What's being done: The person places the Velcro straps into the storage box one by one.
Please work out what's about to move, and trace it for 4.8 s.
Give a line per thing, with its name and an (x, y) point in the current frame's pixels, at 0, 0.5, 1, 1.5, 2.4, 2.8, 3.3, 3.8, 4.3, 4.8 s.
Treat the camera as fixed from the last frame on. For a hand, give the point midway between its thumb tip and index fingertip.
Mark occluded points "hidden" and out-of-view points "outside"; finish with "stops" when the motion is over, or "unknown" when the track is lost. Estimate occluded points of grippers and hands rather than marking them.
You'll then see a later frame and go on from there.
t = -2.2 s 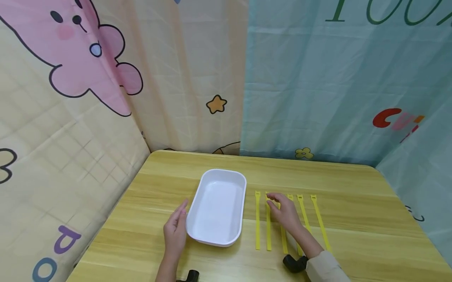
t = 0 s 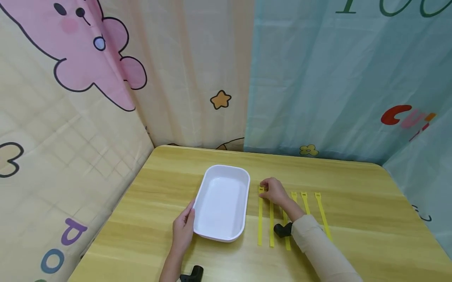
yellow Velcro strap: (261, 216) (259, 213) (260, 210) (261, 203) (261, 183) (259, 174) (246, 179) (236, 187) (222, 196) (213, 202)
right hand: (258, 191) (260, 190) (262, 183) (263, 176) (262, 163) (261, 153) (251, 157) (241, 165) (228, 174) (220, 180)

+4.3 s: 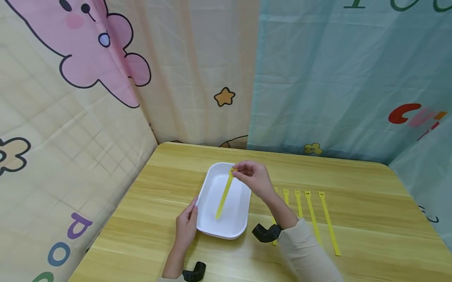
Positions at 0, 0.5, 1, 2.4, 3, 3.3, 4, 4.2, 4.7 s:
yellow Velcro strap: (225, 193) (216, 200) (213, 201) (209, 199) (210, 199) (210, 200) stops
right hand: (231, 172) (223, 177) (221, 177) (217, 172) (218, 173) (218, 174) (219, 178) stops

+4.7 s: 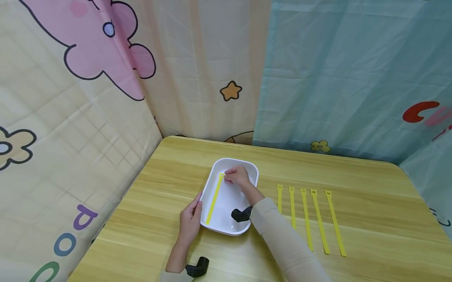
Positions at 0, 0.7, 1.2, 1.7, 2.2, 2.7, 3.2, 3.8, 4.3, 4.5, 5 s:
right hand: (222, 175) (222, 172) (235, 172) (245, 171) (257, 171) (264, 173) (270, 177) (275, 180) (279, 182) stops

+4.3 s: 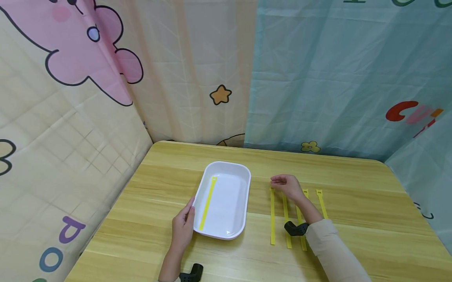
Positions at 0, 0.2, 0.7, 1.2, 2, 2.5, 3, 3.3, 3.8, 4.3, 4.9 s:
yellow Velcro strap: (273, 215) (273, 215) (273, 215) (273, 215) (266, 215) (267, 212) (267, 207) (265, 205) (262, 201) (256, 198) hidden
right hand: (271, 183) (272, 184) (269, 185) (269, 189) (269, 190) (270, 188) (272, 181) (271, 177) (272, 174) (271, 170) (270, 171)

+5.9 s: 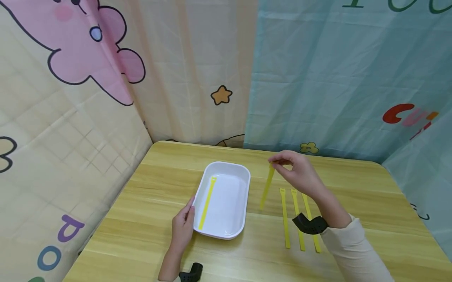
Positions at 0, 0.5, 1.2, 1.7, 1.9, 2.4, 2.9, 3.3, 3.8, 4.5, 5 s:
yellow Velcro strap: (267, 186) (260, 179) (245, 184) (236, 194) (232, 196) (223, 203) (215, 208) (211, 210) (210, 209) (211, 203) (212, 202)
right hand: (270, 165) (262, 159) (246, 163) (235, 173) (231, 176) (220, 183) (213, 188) (209, 191) (208, 188) (214, 178) (215, 176)

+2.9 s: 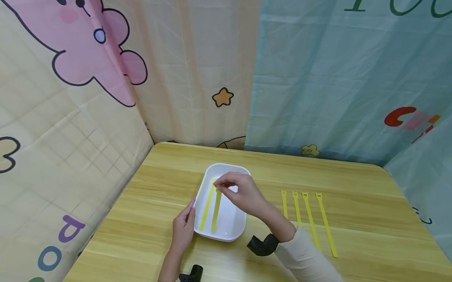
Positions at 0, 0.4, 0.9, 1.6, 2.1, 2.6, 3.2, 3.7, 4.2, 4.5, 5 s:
right hand: (214, 189) (210, 192) (209, 189) (215, 180) (216, 177) (219, 176) (218, 175) (218, 177) stops

